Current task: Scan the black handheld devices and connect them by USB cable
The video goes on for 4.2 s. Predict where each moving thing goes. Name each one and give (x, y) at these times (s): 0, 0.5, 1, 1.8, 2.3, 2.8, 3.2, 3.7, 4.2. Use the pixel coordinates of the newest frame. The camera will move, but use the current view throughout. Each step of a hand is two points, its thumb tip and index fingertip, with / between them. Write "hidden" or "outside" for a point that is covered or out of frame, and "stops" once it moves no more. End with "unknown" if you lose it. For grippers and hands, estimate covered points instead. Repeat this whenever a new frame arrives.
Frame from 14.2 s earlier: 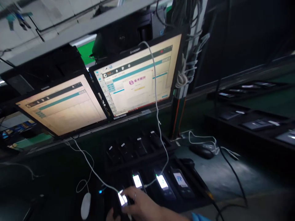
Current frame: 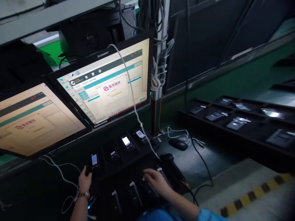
black handheld device: (113, 155) (112, 149) (113, 163) (127, 183) (123, 191) (123, 192) (125, 191) (122, 193) (123, 185)
white USB cable: (137, 115) (137, 115) (137, 115) (137, 115) (137, 115) (117, 134) (111, 167) (112, 167) (113, 154)
black barcode scanner: (171, 166) (174, 159) (150, 179) (160, 170) (177, 155) (181, 163) stops
left hand: (89, 172)/(86, 165) (119, 149)/(109, 144) (109, 158)/(113, 153) (125, 181)/(129, 173) (114, 189)/(127, 182) (122, 193)/(115, 183) (134, 207)/(127, 184) (135, 201)/(123, 181) (133, 193)/(120, 175)
right hand: (146, 174)/(144, 170) (173, 165)/(173, 165) (153, 191)/(146, 182) (162, 176)/(157, 168) (171, 159)/(167, 151) (153, 160)/(155, 164) (139, 190)/(141, 190) (134, 189)/(140, 194) (134, 182)/(134, 184)

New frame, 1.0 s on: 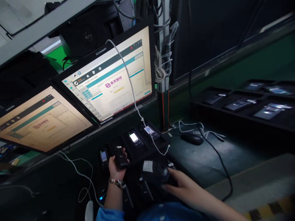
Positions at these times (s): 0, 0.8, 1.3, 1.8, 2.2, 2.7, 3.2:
black handheld device: (121, 158) (135, 177) (132, 185) (131, 185) (133, 184) (131, 186) (132, 179)
white USB cable: (136, 109) (136, 109) (136, 109) (122, 129) (112, 157) (115, 159) (117, 148)
black barcode scanner: (156, 172) (168, 164) (190, 150) (194, 159) stops
left hand: (117, 153)/(120, 148) (132, 174)/(136, 167) (122, 181)/(135, 176) (130, 186)/(124, 176) (141, 198)/(134, 178) (142, 193)/(131, 175) (140, 186)/(127, 168)
right hand: (160, 184)/(153, 175) (171, 170)/(166, 162) (183, 154)/(179, 146) (162, 154)/(164, 159) (145, 182)/(148, 183) (141, 182)/(147, 187) (141, 176)/(141, 177)

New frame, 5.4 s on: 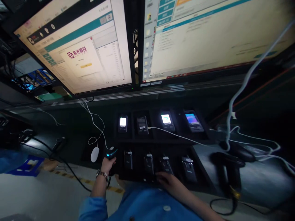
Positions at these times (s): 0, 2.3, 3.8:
black handheld device: (128, 160) (110, 185) (95, 178)
white USB cable: (94, 125) (98, 122) (86, 130)
left hand: (116, 157)/(115, 159) (108, 182)/(112, 181) (94, 177)/(101, 178)
right hand: (158, 179)/(153, 175) (110, 147)/(110, 145) (98, 162)/(98, 159)

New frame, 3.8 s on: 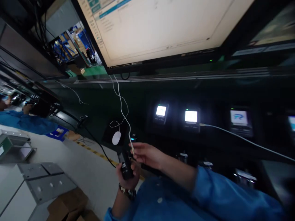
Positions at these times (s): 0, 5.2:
white USB cable: (122, 112) (135, 109)
white USB cable: (247, 141) outside
right hand: (131, 150)/(129, 146) (207, 123)/(198, 119)

